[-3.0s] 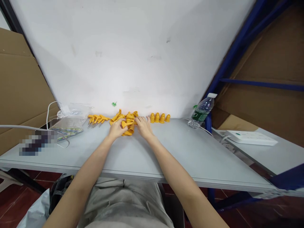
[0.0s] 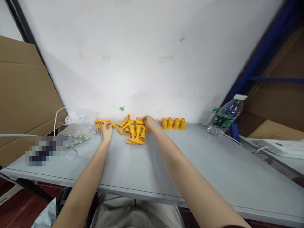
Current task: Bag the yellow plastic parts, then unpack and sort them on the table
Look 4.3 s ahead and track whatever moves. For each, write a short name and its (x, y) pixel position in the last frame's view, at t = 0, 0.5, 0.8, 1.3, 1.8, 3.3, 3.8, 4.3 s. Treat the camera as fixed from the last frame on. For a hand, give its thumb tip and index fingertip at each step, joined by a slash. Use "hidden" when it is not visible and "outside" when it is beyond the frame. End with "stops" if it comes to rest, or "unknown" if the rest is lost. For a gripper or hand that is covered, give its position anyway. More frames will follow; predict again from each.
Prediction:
yellow T-handle corkscrew: (143, 120) (143, 113) (130, 120) (137, 126) (133, 131) (128, 126) (117, 124) (107, 121)
yellow plastic cap: hidden (150, 104) (137, 116) hidden hidden (164, 125) stops
left hand: (110, 126)/(111, 122) (119, 124)/(119, 118) (129, 126)/(131, 121) (135, 128)/(137, 124) (131, 133)/(132, 126) (129, 128)/(127, 126) (123, 125)/(120, 121) (112, 123)/(113, 118)
right hand: (146, 121)/(145, 119) (147, 105)/(149, 105) (133, 119)/(132, 113) (150, 128)/(144, 127) (143, 133)/(141, 129) (161, 125)/(162, 125) (165, 128)/(167, 126) (165, 131)/(164, 132)

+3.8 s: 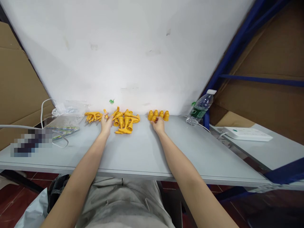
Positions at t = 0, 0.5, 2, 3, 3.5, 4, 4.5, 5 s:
yellow T-handle corkscrew: (106, 115) (96, 112) (100, 116) stops
yellow T-handle corkscrew: hidden (129, 124) (134, 109) (126, 122) stops
left hand: (112, 116)/(109, 113) (102, 115)/(102, 110) (117, 113)/(119, 104) (128, 124)/(124, 124) (123, 126)/(126, 123) (126, 122)/(122, 122) (126, 120)/(122, 122) (126, 120)/(123, 121)
right hand: (152, 119)/(153, 118) (152, 122)/(150, 123) (137, 119)/(137, 114) (133, 120)/(130, 122) (131, 123)/(128, 124) (132, 120)/(129, 121) (136, 117)/(132, 118) (135, 119)/(130, 119)

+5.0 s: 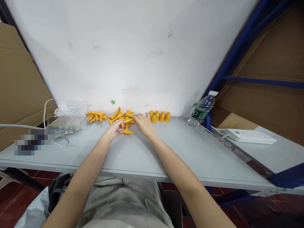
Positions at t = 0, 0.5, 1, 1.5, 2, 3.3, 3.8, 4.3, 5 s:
yellow T-handle corkscrew: (125, 123) (125, 122) (120, 122) (118, 119) (114, 117) (100, 115) (102, 117) (101, 124) (101, 124)
yellow plastic cap: hidden hidden (145, 115) (153, 118) (160, 120) stops
yellow T-handle corkscrew: hidden hidden hidden hidden hidden (127, 126) (129, 130) (126, 123) (121, 122)
yellow plastic cap: hidden hidden hidden hidden hidden (127, 121) (128, 122) (140, 117) (135, 122)
left hand: (127, 120)/(124, 121) (127, 122)/(125, 119) (121, 118)/(120, 118) (123, 119)/(120, 114) (120, 117)/(113, 112) (105, 120)/(105, 117) (111, 123)/(110, 119) (127, 126)/(128, 120) (118, 123)/(120, 118)
right hand: (136, 120)/(131, 119) (134, 122)/(133, 120) (145, 116)/(143, 114) unknown

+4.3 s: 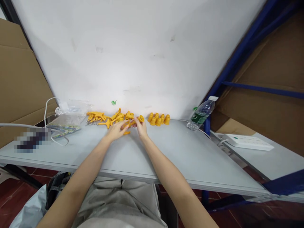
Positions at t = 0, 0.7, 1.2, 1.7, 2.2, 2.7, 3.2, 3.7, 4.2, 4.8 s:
yellow T-handle corkscrew: (126, 124) (122, 123) (122, 124) (122, 124) (122, 123) (113, 116) (109, 116) (100, 110) stops
yellow plastic cap: (141, 119) (136, 124) (132, 126) (144, 124) (156, 122) (168, 121) (165, 123) stops
left hand: (127, 128)/(129, 121) (118, 124)/(121, 119) (118, 125)/(122, 121) (122, 127)/(121, 122) (122, 126)/(121, 122) (117, 117)/(117, 121) (115, 118)/(113, 113) (106, 114)/(106, 110) (98, 119)/(102, 114) (101, 117)/(102, 113)
right hand: (133, 117)/(134, 119) (127, 124)/(129, 122) (128, 127)/(126, 125) (135, 123)/(130, 122) (134, 122)/(130, 122) (165, 120)/(168, 118) (162, 123)/(164, 122) (161, 125)/(162, 124) stops

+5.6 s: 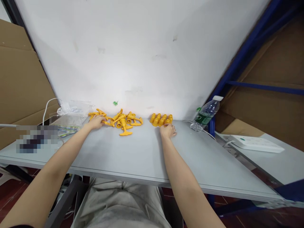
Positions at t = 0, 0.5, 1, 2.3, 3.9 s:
yellow T-handle corkscrew: (106, 122) (98, 113) (99, 116) stops
yellow T-handle corkscrew: (125, 132) (125, 132) (125, 132) (127, 125) (126, 124)
yellow plastic cap: (123, 122) (123, 122) (123, 122) hidden (136, 122)
left hand: (104, 123)/(106, 123) (102, 118)/(101, 115) (105, 119)/(103, 117) (126, 123)/(128, 121) (129, 127)/(127, 123)
right hand: (164, 126)/(164, 125) (164, 127)/(163, 124) (164, 126)/(163, 124) (131, 124)/(130, 118) (137, 124)/(134, 120)

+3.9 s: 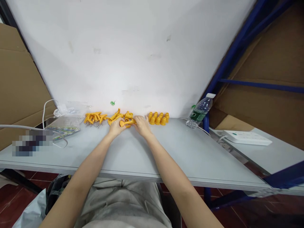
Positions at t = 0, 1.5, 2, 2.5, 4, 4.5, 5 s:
yellow T-handle corkscrew: (123, 124) (107, 118) (101, 112) (100, 117) stops
yellow plastic cap: (133, 121) hidden (168, 121) stops
left hand: (126, 126)/(125, 122) (112, 117)/(109, 114) (106, 115)/(107, 112) (106, 122)/(105, 117) (112, 122)/(113, 121) (124, 122)/(127, 120) (123, 123)/(126, 123)

